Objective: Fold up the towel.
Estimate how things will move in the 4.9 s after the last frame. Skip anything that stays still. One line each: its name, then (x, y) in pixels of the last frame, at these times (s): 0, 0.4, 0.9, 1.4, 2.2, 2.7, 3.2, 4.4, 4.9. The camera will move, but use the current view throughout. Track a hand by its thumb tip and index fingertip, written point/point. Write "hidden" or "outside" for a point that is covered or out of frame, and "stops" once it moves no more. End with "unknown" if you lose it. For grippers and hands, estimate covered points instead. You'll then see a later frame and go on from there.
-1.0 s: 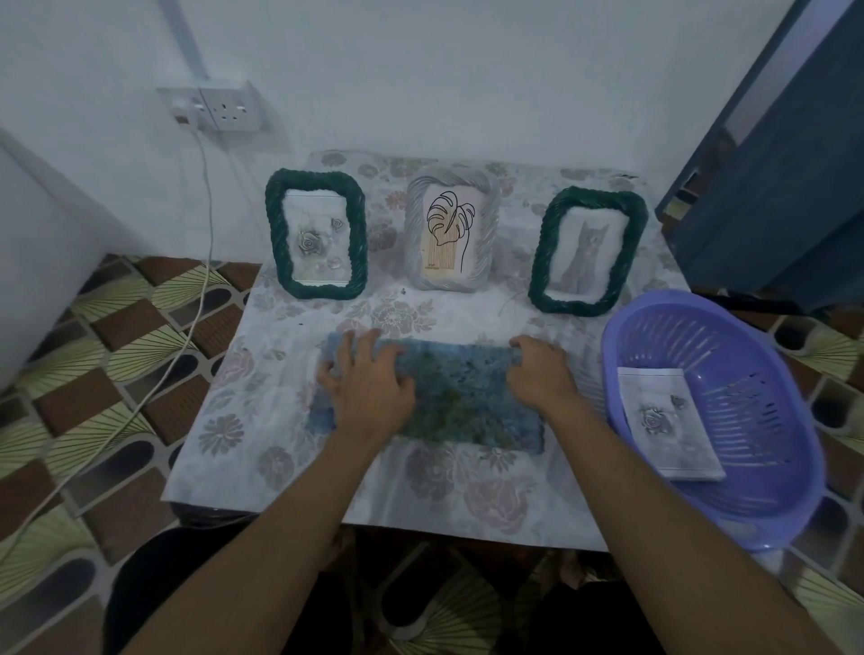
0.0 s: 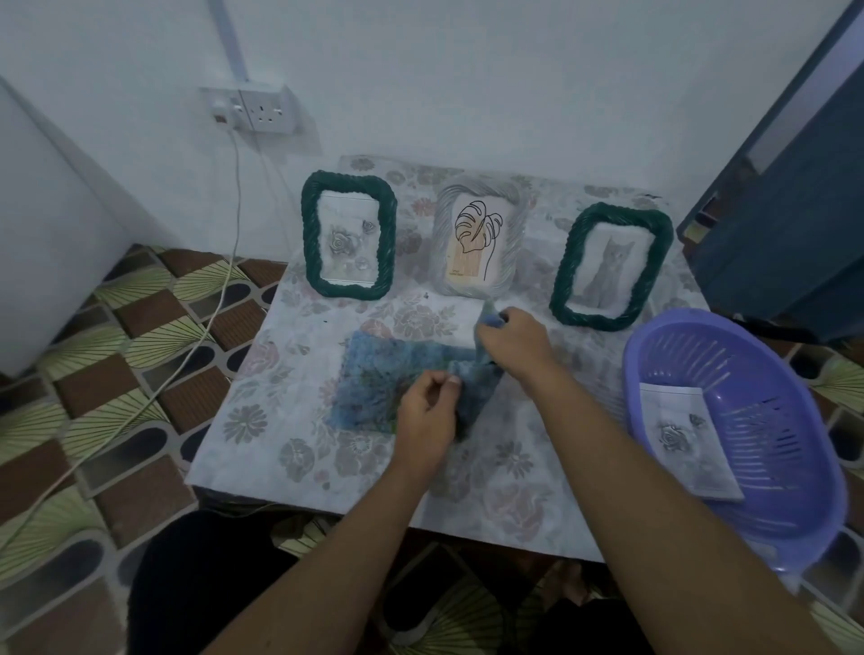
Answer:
blue-green patterned towel: (412, 381) (383, 379) (382, 383) (387, 375) (409, 379) (429, 424) (438, 442) stops
left hand: (453, 375)/(459, 394) (363, 384)/(362, 394) (344, 406)/(335, 427) (430, 412)/(412, 408) (404, 439)/(400, 442) (389, 474)/(389, 469) (397, 408)/(398, 407) (416, 423)/(415, 385) (414, 422)/(417, 385)
right hand: (484, 326)/(491, 334) (392, 328)/(402, 325) (419, 350)/(399, 337) (460, 369)/(432, 352) (467, 411)/(470, 404) (469, 474)/(488, 467) (472, 446)/(476, 426) (468, 420)/(481, 390) (462, 426)/(482, 410)

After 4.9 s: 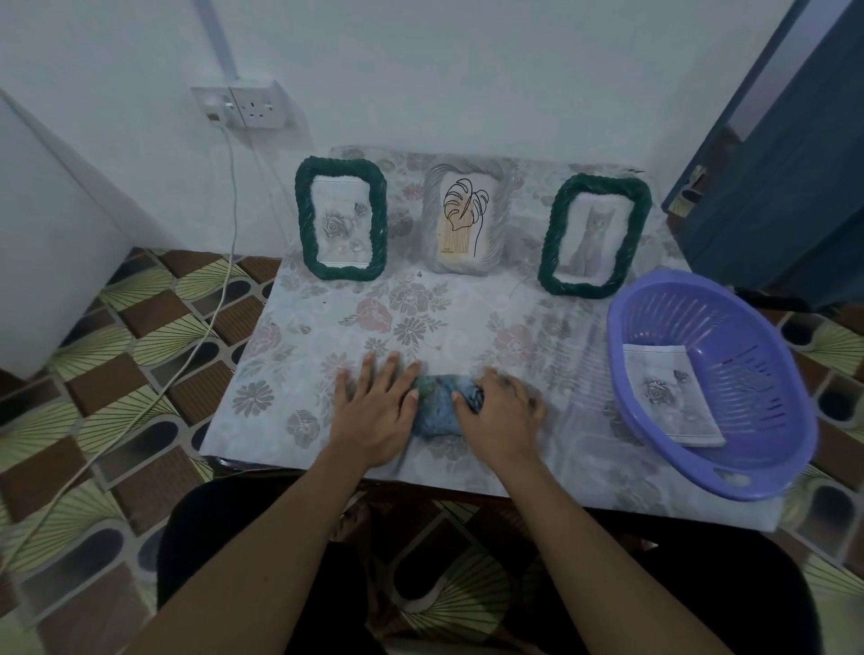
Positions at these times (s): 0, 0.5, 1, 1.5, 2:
blue-green patterned towel: (440, 405) (423, 392) (342, 377) (287, 348) (288, 345)
left hand: (413, 388)/(415, 355) (405, 403)/(408, 349) (325, 377)/(334, 381) (272, 341)/(273, 348) (289, 350)/(285, 330)
right hand: (458, 389)/(478, 376) (427, 387)/(430, 337) (354, 351)/(364, 305) (382, 379)/(387, 340) (380, 377)/(389, 339)

